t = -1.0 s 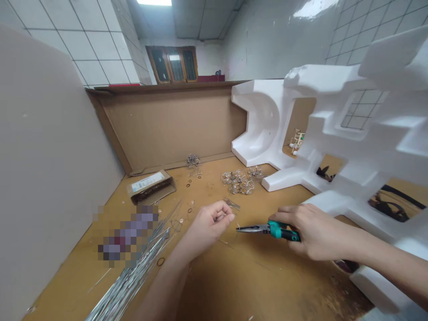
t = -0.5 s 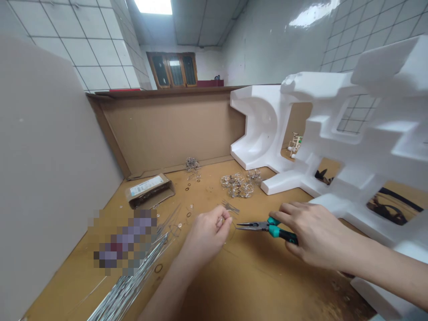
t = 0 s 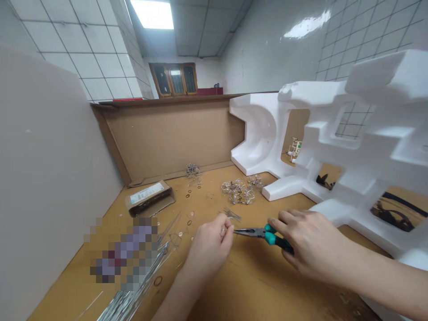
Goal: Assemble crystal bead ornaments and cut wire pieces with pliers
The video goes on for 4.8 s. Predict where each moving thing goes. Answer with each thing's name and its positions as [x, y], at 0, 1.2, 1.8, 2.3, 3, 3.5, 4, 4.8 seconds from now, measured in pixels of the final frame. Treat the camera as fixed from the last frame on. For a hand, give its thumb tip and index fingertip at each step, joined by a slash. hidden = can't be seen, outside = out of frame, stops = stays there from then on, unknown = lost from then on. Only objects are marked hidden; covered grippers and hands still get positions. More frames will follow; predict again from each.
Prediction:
teal-handled needle-nose pliers: [267, 234] [272, 238] [271, 240] [267, 247] stops
thin curved wire loop: [233, 232] [234, 246] [233, 249] [226, 223] [237, 236] [241, 224] [243, 227] [244, 222]
left hand: [230, 227]/[229, 235] [232, 218]/[230, 223] [233, 221]/[231, 226] [223, 210]/[220, 214] [238, 217]/[235, 219] [231, 213]/[233, 214] [232, 215]/[238, 220] [237, 223]/[237, 228]
right hand: [285, 243]/[280, 235] [295, 251]/[278, 247] [293, 255]/[279, 254] [270, 255]/[266, 243] [243, 227]/[239, 233] [251, 211]/[249, 215] [250, 220]/[247, 226] [253, 217]/[257, 225]

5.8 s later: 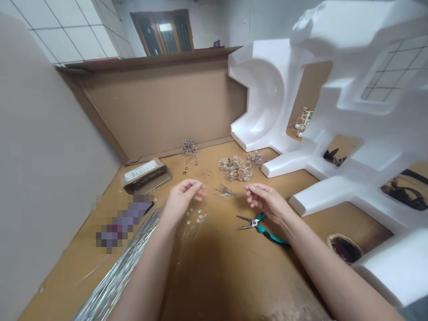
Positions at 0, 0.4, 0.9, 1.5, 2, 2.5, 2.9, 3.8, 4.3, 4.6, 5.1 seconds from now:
thin curved wire loop: [245, 190] [253, 198] stops
thin silver wire piece: hidden hidden hidden [236, 222] [229, 196] [238, 193] [228, 197] [221, 207] [215, 207] [219, 217] [210, 206]
left hand: [206, 186]/[204, 188] [200, 219]/[201, 223] [222, 240]/[228, 244] [225, 225]/[228, 227] [222, 199]/[220, 206] [226, 201]/[222, 205] [219, 199]/[218, 197] [208, 192]/[211, 191] [207, 191]/[214, 193] [209, 196]/[218, 202] [208, 194]/[215, 201]
right hand: [248, 189]/[244, 191] [255, 196]/[252, 198] [246, 200]/[241, 196] [245, 223]/[244, 229] [247, 205]/[249, 207] [251, 194]/[251, 198] [241, 199]/[236, 194] [236, 205]/[234, 206] [223, 221]/[220, 227] [223, 223]/[218, 228] [281, 249]/[262, 214]

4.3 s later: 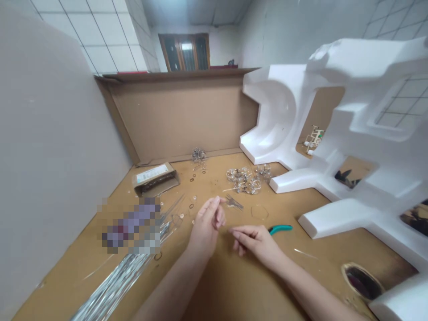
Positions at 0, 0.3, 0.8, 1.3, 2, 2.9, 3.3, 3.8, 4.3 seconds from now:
teal-handled needle-nose pliers: [264, 236] [264, 236] [267, 240] [269, 238] [263, 240] [262, 238] [263, 233] [281, 218] [264, 225]
thin silver wire piece: [225, 217] [228, 227] [223, 215] [219, 239] [226, 241] [225, 244] [225, 235] [231, 217] [229, 198]
left hand: [219, 199]/[225, 202] [221, 205]/[229, 212] [221, 202]/[228, 210] [220, 203]/[226, 210] [224, 206]/[227, 210] [227, 206]/[235, 216] [226, 206]/[234, 215] [229, 211]/[233, 222] [234, 221]/[236, 204]
right hand: [232, 232]/[228, 238] [233, 234]/[226, 239] [290, 272]/[270, 230] [281, 252]/[274, 240] [281, 225]/[268, 217] [280, 238]/[271, 229] [285, 244]/[268, 228] [289, 241]/[270, 226] [274, 245]/[256, 236]

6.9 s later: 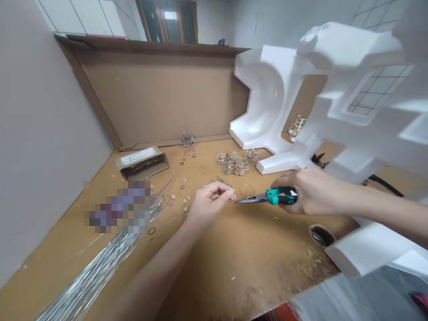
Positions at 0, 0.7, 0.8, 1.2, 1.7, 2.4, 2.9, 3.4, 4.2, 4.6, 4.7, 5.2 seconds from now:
teal-handled needle-nose pliers: [270, 197] [246, 215] stops
thin silver wire piece: [234, 200] [230, 194] [232, 195] [236, 200] [227, 186] [224, 203] [229, 203] [230, 205] [232, 196] [232, 198] [232, 196] [239, 203]
left hand: [234, 192]/[233, 197] [232, 191]/[231, 194] [234, 193]/[233, 197] [240, 205]/[240, 212] [222, 193]/[220, 186] [211, 202]/[214, 206] [214, 197]/[217, 204] [222, 210]/[220, 212] [234, 201]/[233, 206] [233, 206]/[235, 210] [232, 207]/[234, 212] [237, 210]/[242, 213]
right hand: [281, 198]/[278, 195] [249, 223]/[246, 210] [247, 223]/[244, 210] [241, 208]/[236, 199] [237, 198]/[232, 190] [241, 202]/[236, 203] [243, 201]/[239, 201] [245, 201]/[241, 201] [243, 198]/[242, 199] [244, 197]/[242, 198] [245, 195]/[244, 196] [243, 201]/[242, 201]

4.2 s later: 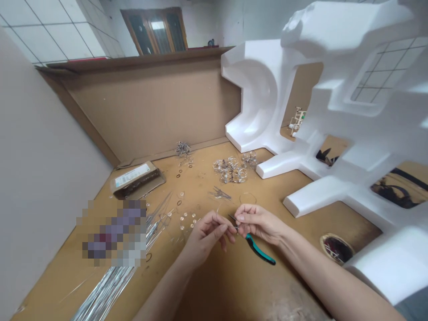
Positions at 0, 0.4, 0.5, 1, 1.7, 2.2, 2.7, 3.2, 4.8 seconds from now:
teal-handled needle-nose pliers: [247, 234] [247, 234] [247, 234] [247, 234] [247, 234] [247, 234] [247, 234] [247, 234] [250, 211]
thin silver wire piece: [226, 217] [226, 219] [227, 217] [234, 225] [236, 223] [231, 220] [236, 213] [227, 219] [209, 197]
left hand: [227, 225]/[227, 230] [226, 231]/[229, 234] [226, 232]/[229, 236] [232, 235]/[238, 237] [230, 235]/[234, 238] [215, 216]/[220, 219] [210, 204]/[231, 200] [196, 212]/[227, 190] unknown
right hand: [239, 218]/[238, 217] [240, 215]/[239, 215] [241, 214]/[240, 214] [239, 221]/[238, 219] [239, 215]/[240, 214] [241, 221]/[242, 217] [246, 218]/[249, 217] [242, 227]/[243, 230] [260, 223]/[254, 206]

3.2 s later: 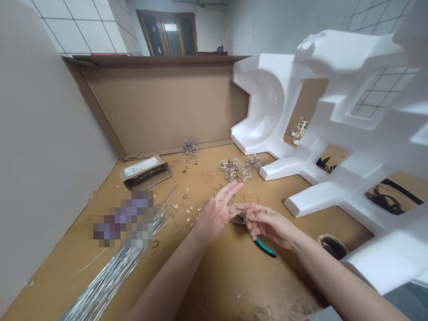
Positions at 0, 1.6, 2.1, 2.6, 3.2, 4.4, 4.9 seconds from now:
teal-handled needle-nose pliers: [251, 228] [257, 204] [250, 202] [248, 202] [248, 202] [266, 209] [268, 214]
thin silver wire piece: [238, 208] [219, 189] [219, 191] [218, 190] [220, 189] [234, 211] [233, 209]
right hand: [250, 217]/[249, 221] [266, 214]/[261, 200] [258, 212]/[257, 199] [257, 212]/[255, 201] [257, 209]/[258, 203] [285, 222]/[274, 221] [282, 231]/[259, 225]

